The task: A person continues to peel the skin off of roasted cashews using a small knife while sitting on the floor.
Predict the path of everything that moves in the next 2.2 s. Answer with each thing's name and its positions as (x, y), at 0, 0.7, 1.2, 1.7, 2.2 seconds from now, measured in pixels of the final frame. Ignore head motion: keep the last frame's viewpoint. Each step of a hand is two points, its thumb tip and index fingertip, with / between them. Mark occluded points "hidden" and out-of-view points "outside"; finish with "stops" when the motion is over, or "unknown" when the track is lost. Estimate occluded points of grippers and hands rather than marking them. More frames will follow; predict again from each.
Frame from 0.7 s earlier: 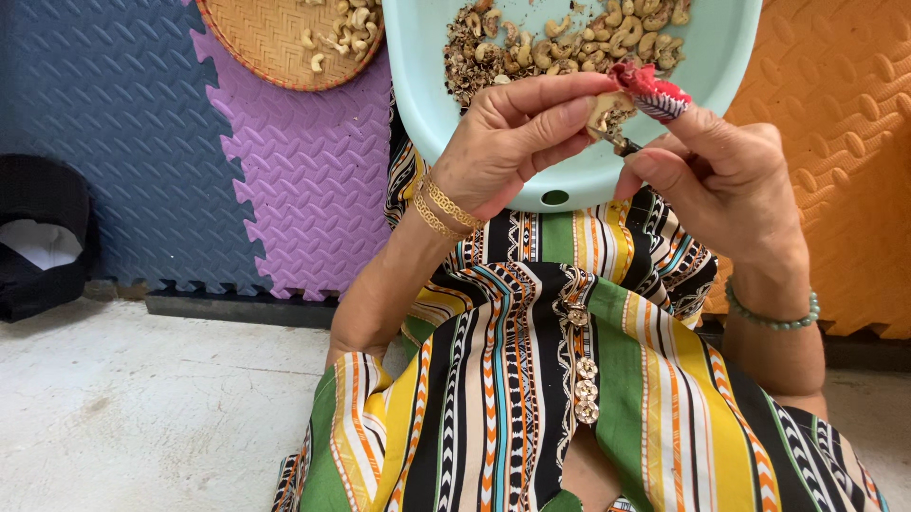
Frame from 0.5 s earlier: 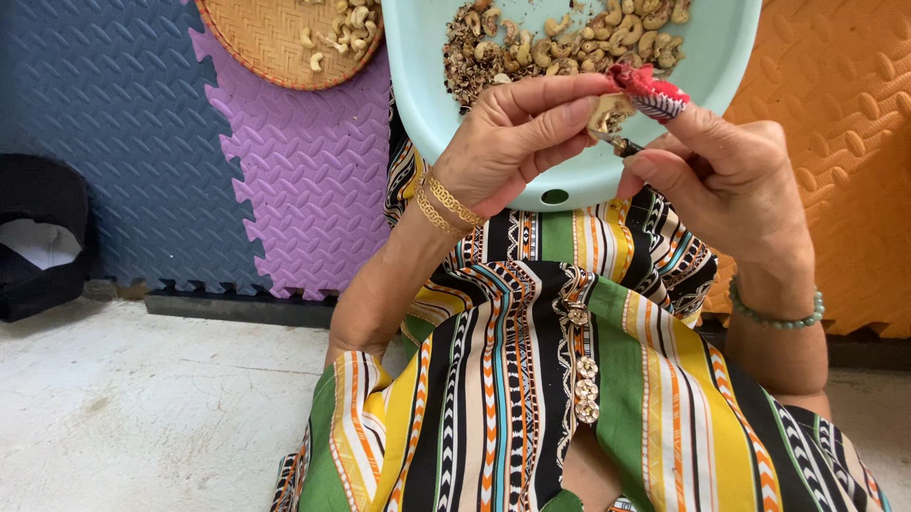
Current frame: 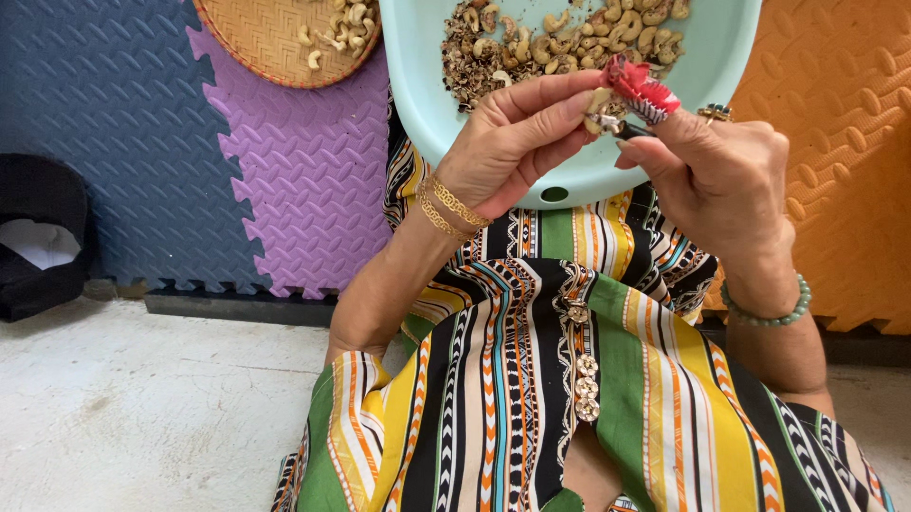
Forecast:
roasted cashew: (601, 111) (605, 113) (598, 117) (596, 112) (600, 92)
small black-handled knife: (635, 132) (631, 148) (635, 131) (701, 158) (661, 113)
left hand: (575, 113)/(594, 76) (581, 116)/(597, 79) (576, 117)/(596, 79) (576, 115)/(592, 77) (579, 106)/(602, 58)
right hand: (629, 143)/(627, 111) (634, 155)/(622, 112) (625, 146)/(646, 106) (662, 125)/(619, 111) (664, 117)/(663, 98)

